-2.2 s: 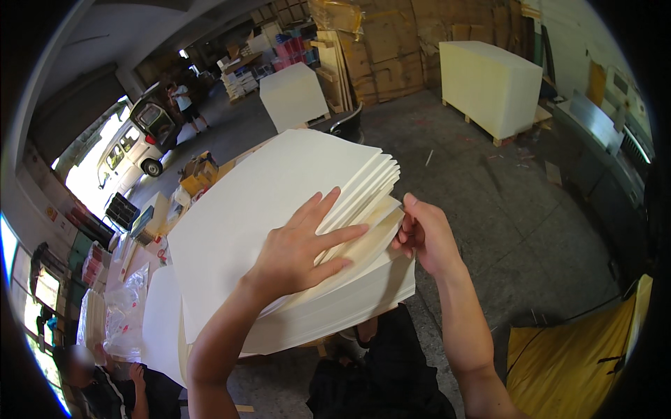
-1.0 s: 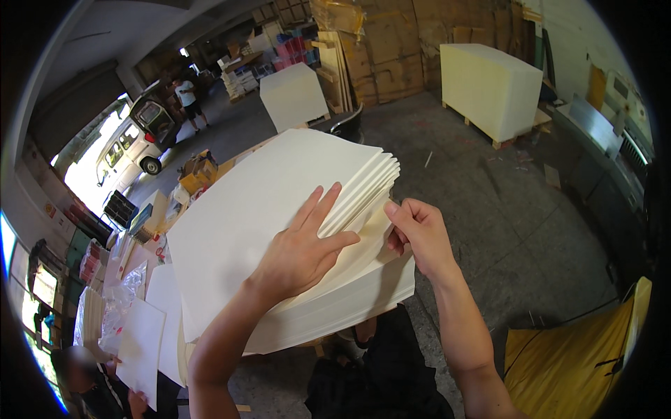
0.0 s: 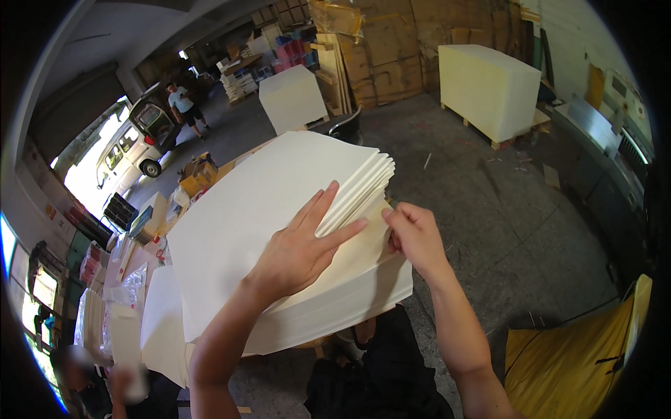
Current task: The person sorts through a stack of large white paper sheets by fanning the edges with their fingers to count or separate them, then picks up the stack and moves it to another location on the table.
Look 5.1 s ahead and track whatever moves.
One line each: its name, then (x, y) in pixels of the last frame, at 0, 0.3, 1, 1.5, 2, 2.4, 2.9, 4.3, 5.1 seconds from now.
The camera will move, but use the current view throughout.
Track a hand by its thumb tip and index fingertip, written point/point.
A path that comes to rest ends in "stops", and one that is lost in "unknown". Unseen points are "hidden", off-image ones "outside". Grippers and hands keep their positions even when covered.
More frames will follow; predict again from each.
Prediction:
fanned batch of large white paper sheets: (266, 216) (266, 215) (258, 222) (235, 238) (219, 260) (227, 245) (235, 238) (157, 321) (161, 315)
left hand: (336, 250)/(357, 236) (347, 273)/(351, 246) (354, 281)/(373, 246) (325, 266)/(317, 223) (172, 342)/(203, 303) (163, 273)/(195, 275) (194, 278)/(197, 261) (166, 369)/(171, 366) (178, 361)/(180, 351)
right hand: (386, 208)/(397, 232) (394, 204)/(402, 228) (362, 289)/(355, 270) (354, 220)/(339, 220) (352, 222)/(346, 215) (361, 226)/(355, 226) (369, 216)/(365, 210) (199, 292)/(206, 289) (459, 259)/(456, 255)

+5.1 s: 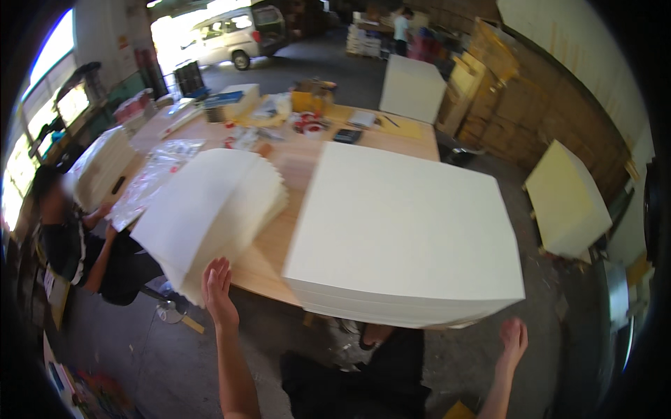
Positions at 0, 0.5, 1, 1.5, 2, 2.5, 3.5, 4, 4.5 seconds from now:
fanned batch of large white paper sheets: (407, 225) (407, 225) (407, 225) (414, 234) (420, 234) (421, 231) (414, 229) stops
left hand: (206, 274)/(211, 261) (240, 275)/(246, 250) (297, 264)/(281, 236) (468, 278)/(475, 276) (471, 299)/(483, 275) (474, 293)/(485, 270) (473, 295)/(486, 275) (472, 298)/(486, 273) (472, 297)/(495, 271)
right hand: (513, 324)/(509, 320) (514, 304)/(506, 292) (519, 298)/(508, 283) (520, 280)/(523, 297) (530, 261)/(525, 282) (524, 263)/(520, 284) (530, 262)/(524, 283) (533, 270)/(527, 287) (474, 310)/(478, 295)

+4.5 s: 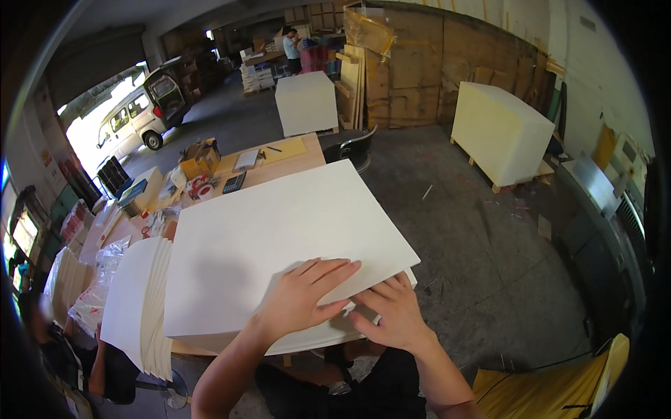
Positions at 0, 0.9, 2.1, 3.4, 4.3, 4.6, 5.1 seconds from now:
left hand: (346, 301)/(357, 264) (350, 300)/(353, 273) (349, 295)/(354, 270) (355, 299)/(372, 266) (356, 295)/(364, 270) (361, 304)/(362, 271) (352, 288)/(364, 269)
right hand: (357, 314)/(354, 296) (399, 236)/(409, 262) (403, 234)/(410, 261) (368, 307)/(364, 290) (399, 238)/(408, 263) stops

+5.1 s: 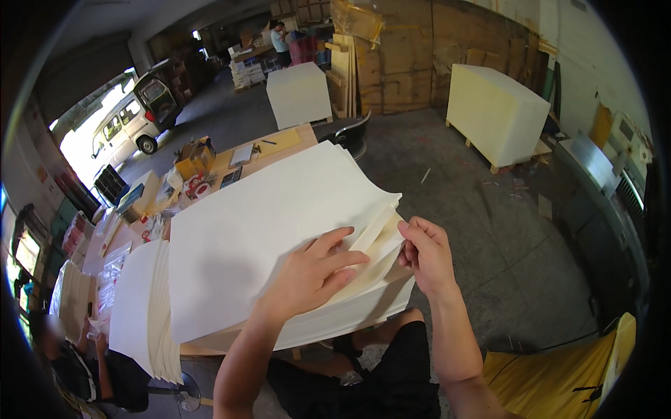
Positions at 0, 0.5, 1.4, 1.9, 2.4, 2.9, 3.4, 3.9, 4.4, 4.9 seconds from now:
left hand: (355, 277)/(366, 256) (356, 277)/(364, 252) (354, 275)/(367, 254) (359, 290)/(369, 256) (361, 278)/(370, 239) (356, 263)/(380, 243) (363, 293)/(372, 252) (355, 268)/(376, 245) (364, 290)/(371, 256) (358, 276)/(369, 255)
right hand: (402, 220)/(415, 246) (405, 223)/(414, 248) (406, 220)/(414, 245) (381, 287)/(385, 273) (379, 292)/(375, 272) (395, 243)/(413, 254) (400, 225)/(411, 249) (396, 230)/(409, 253) (403, 225)/(411, 249) (402, 225)/(408, 249)

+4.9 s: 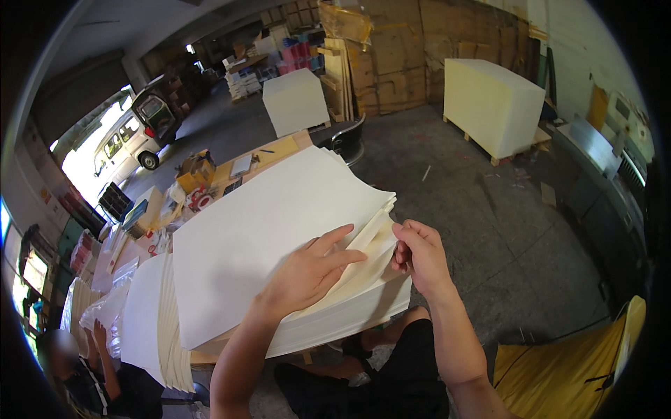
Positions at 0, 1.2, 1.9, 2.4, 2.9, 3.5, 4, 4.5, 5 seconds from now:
left hand: (354, 276)/(364, 255) (357, 287)/(362, 258) (362, 278)/(360, 228) (345, 265)/(364, 240) (359, 293)/(364, 252) (351, 275)/(365, 255) (354, 278)/(365, 251) (359, 288)/(364, 259) (352, 275)/(366, 256)
right hand: (395, 224)/(403, 247) (390, 272)/(394, 265) (405, 266)/(414, 265) (394, 226)/(407, 251) (397, 224)/(407, 249) (395, 225)/(407, 249) (394, 228)/(403, 252) (400, 223)/(406, 249) (399, 225)/(405, 247)

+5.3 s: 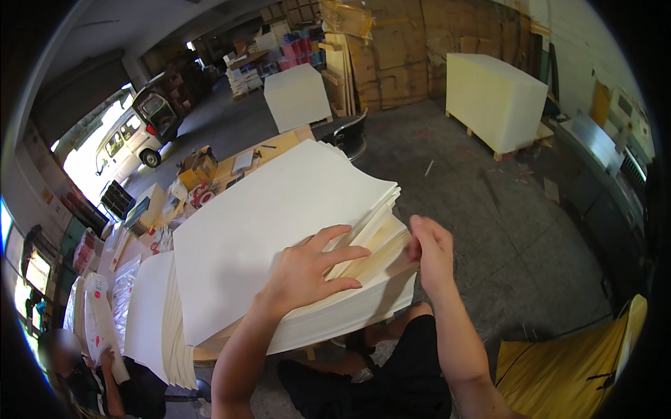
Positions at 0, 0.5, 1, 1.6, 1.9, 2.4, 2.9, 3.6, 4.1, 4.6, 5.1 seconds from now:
left hand: (359, 286)/(365, 255) (356, 287)/(366, 252) (359, 275)/(366, 229) (349, 260)/(368, 226) (348, 266)/(369, 247) (355, 281)/(370, 249) (356, 278)/(366, 254) (359, 278)/(367, 256) (352, 267)/(370, 253) (360, 285)/(370, 254) (361, 280)/(373, 237)
right hand: (411, 223)/(415, 244) (374, 292)/(376, 274) (377, 288)/(374, 271) (400, 225)/(411, 248) (397, 221)/(406, 244) (400, 222)/(408, 245) (398, 220)/(406, 243) (399, 221)/(407, 242) (397, 227)/(404, 248) (403, 249)/(412, 254) (377, 290)/(370, 272)

